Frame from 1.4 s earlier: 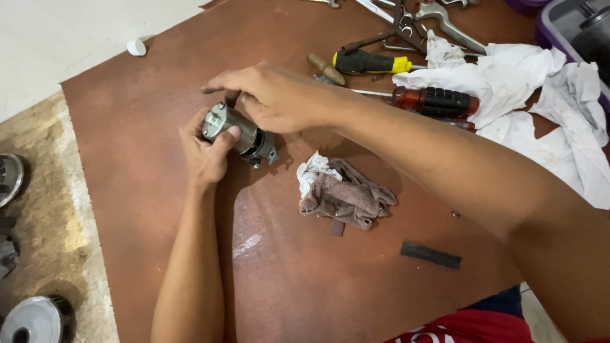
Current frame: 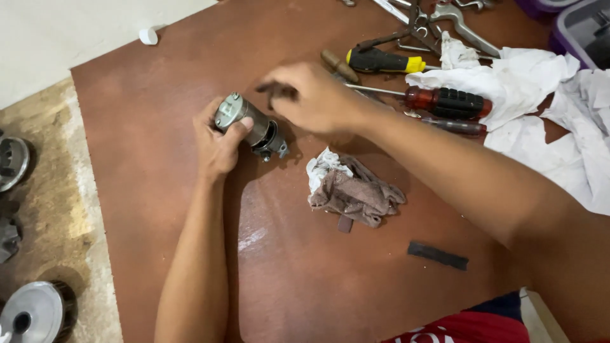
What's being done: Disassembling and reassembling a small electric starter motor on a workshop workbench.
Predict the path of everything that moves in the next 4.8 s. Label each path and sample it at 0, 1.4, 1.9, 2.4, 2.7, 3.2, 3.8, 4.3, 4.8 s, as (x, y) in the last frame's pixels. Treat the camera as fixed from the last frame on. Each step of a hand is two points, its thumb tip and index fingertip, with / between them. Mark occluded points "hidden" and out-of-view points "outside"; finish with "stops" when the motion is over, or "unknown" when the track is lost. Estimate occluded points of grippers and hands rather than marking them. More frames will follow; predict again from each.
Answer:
silver starter motor: (250, 125) (256, 128) (249, 122) (254, 121) (253, 122) (254, 123) (257, 125) (253, 132) (257, 143)
long motor bolt: (235, 96) (246, 102) (233, 95) (245, 94) (243, 94) (244, 95) (252, 98) hidden hidden
long motor bolt: hidden (425, 135) hidden hidden hidden (414, 131) (335, 78) (227, 120) hidden
small screwdriver with clear handle and red shaft: (448, 125) (448, 125) (448, 125) (439, 119) (434, 117) (403, 104) (435, 126) stops
left hand: (247, 122)/(243, 113) (256, 131)/(253, 112) (245, 122)/(242, 112) (256, 122)/(250, 111) (253, 124)/(249, 109) (257, 125)/(251, 107) (264, 129)/(255, 113) (266, 130)/(260, 107) (267, 133)/(250, 101)
right hand: (275, 103)/(260, 87) (286, 166)/(283, 129) (321, 122)/(300, 95) (404, 102)/(396, 94) (410, 112)/(405, 107) (425, 137)/(422, 127) (350, 79)/(330, 69) (245, 123)/(209, 121) (223, 127)/(212, 120)

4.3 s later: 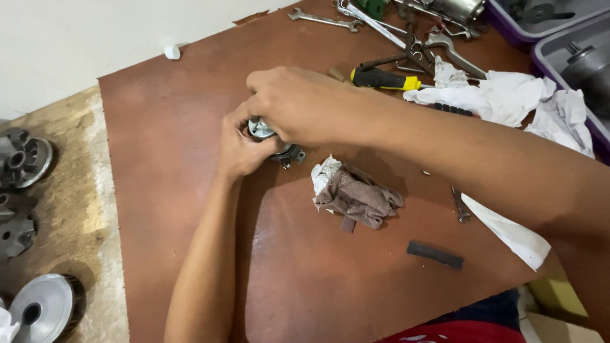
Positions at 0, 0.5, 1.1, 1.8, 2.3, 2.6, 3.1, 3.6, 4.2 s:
long motor bolt: (252, 119) hidden hidden hidden (233, 123) (237, 127) stops
left hand: (283, 135)/(278, 114) (284, 138)/(269, 109) (282, 134)/(269, 123) (248, 117)/(255, 116) (261, 124)/(259, 121) (264, 134)/(264, 119) (259, 133)/(264, 115) (260, 133)/(265, 117) (264, 135)/(268, 118)
right hand: (268, 123)/(236, 120) (248, 126)/(238, 120) (264, 133)/(250, 127) (236, 127)/(246, 121) (263, 95)/(255, 81) (299, 117)/(290, 122) (308, 128)/(285, 126) (287, 116)/(277, 108) (261, 102)/(256, 95)

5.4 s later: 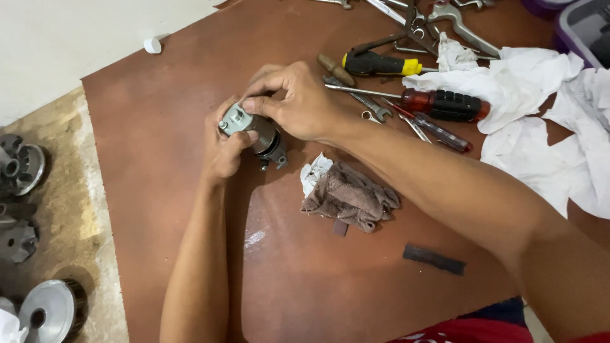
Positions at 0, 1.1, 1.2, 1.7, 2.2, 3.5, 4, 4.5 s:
silver starter motor: (254, 132) (254, 133) (254, 132) (254, 128) (256, 124) (268, 124) (275, 123) (274, 134)
long motor bolt: (243, 104) (245, 105) (246, 103) (256, 109) (267, 100) (281, 94) (291, 91) (299, 107)
long motor bolt: (222, 125) (223, 124) (224, 122) (231, 104) (236, 99) (252, 95) (266, 89) (271, 103)
left hand: (250, 138)/(251, 118) (250, 138)/(255, 112) (252, 139)/(254, 117) (249, 128)/(256, 103) (278, 166)/(263, 107) (279, 159)/(257, 100) (284, 167)/(247, 93) (286, 179)/(268, 115)
right hand: (246, 106)/(242, 101) (247, 108)/(241, 104) (255, 107)/(247, 103) (256, 118)/(253, 102) (261, 122)/(262, 96) (269, 112)/(266, 83) (282, 103)/(273, 81) (290, 124)/(269, 98)

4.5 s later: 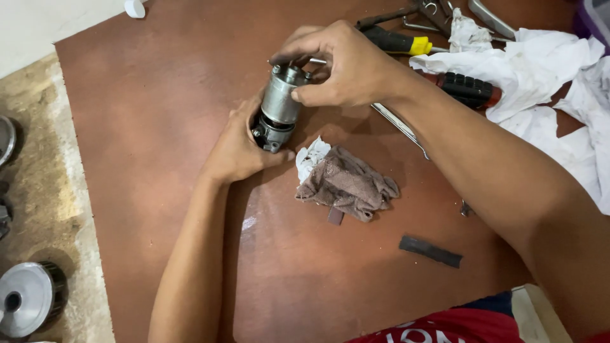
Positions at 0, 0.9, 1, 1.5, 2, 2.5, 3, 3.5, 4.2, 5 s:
silver starter motor: (279, 107) (281, 103) (281, 103) (280, 109) (272, 100) (264, 92) (266, 94) (262, 96) stops
long motor bolt: (308, 76) (309, 74) (310, 76) (310, 83) (304, 72) (293, 65) hidden hidden hidden hidden
long motor bolt: (276, 70) (279, 65) (280, 66) (279, 76) (272, 63) (265, 48) (267, 52) (263, 53) (268, 58) (272, 62)
left hand: (290, 157)/(271, 84) (285, 149)/(280, 85) (283, 148)/(276, 85) (286, 154)/(282, 101) (274, 148)/(271, 91) (251, 141)/(268, 91) (255, 145)/(270, 90) (252, 144)/(261, 87) (251, 138)/(250, 65) (242, 136)/(243, 85)
right hand: (299, 96)/(276, 64) (301, 92)/(276, 64) (302, 94)/(276, 64) (304, 103)/(280, 68) (299, 100)/(287, 58) (285, 113)/(274, 44) (285, 118)/(277, 51) (285, 121)/(271, 49) (282, 120)/(273, 55) (282, 123)/(281, 63)

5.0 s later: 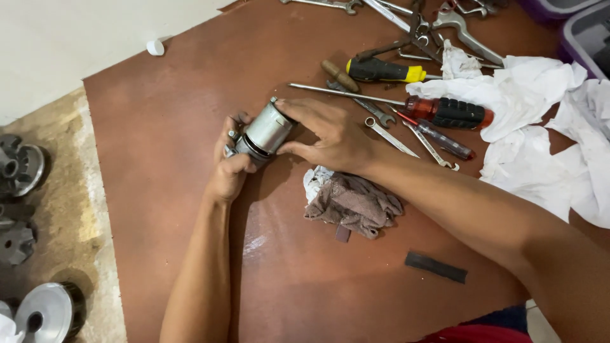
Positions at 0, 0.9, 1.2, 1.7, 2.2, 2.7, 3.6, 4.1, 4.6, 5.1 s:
silver starter motor: (264, 133) (282, 153) (280, 151) (279, 143) (279, 131) (284, 112) (274, 127) (277, 127) (274, 121) (270, 115)
left hand: (248, 165)/(248, 119) (274, 174)/(265, 132) (269, 172)/(261, 135) (250, 137)/(253, 102) (236, 119)/(260, 101) (253, 136)/(278, 118) (246, 136)/(285, 135) (245, 138)/(284, 132) (251, 147)/(273, 126) (254, 146)/(266, 119)
right hand: (283, 153)/(280, 102) (294, 166)/(279, 127) (295, 162)/(279, 125) (286, 170)/(285, 122) (286, 155)/(288, 111) (273, 130)/(279, 90) (274, 134)/(259, 102) (271, 127)/(258, 97) (268, 123)/(272, 107) (253, 109)/(282, 103)

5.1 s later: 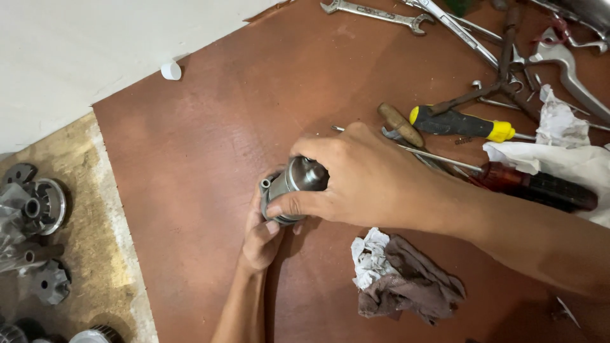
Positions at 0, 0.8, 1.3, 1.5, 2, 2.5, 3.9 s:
silver starter motor: (294, 188) (287, 196) (296, 194) (302, 190) (383, 163) (540, 98) (529, 171)
left hand: (275, 224)/(287, 168) (245, 209)/(288, 177) (246, 198)/(292, 180) (253, 199)/(301, 181) (295, 191)/(355, 98) (474, 187)/outside (399, 139)/(506, 51)
right hand: (274, 213)/(310, 183) (291, 223)/(285, 168) (320, 221)/(287, 166) (337, 215)/(295, 161) (445, 229)/(430, 86) outside (598, 271)/outside

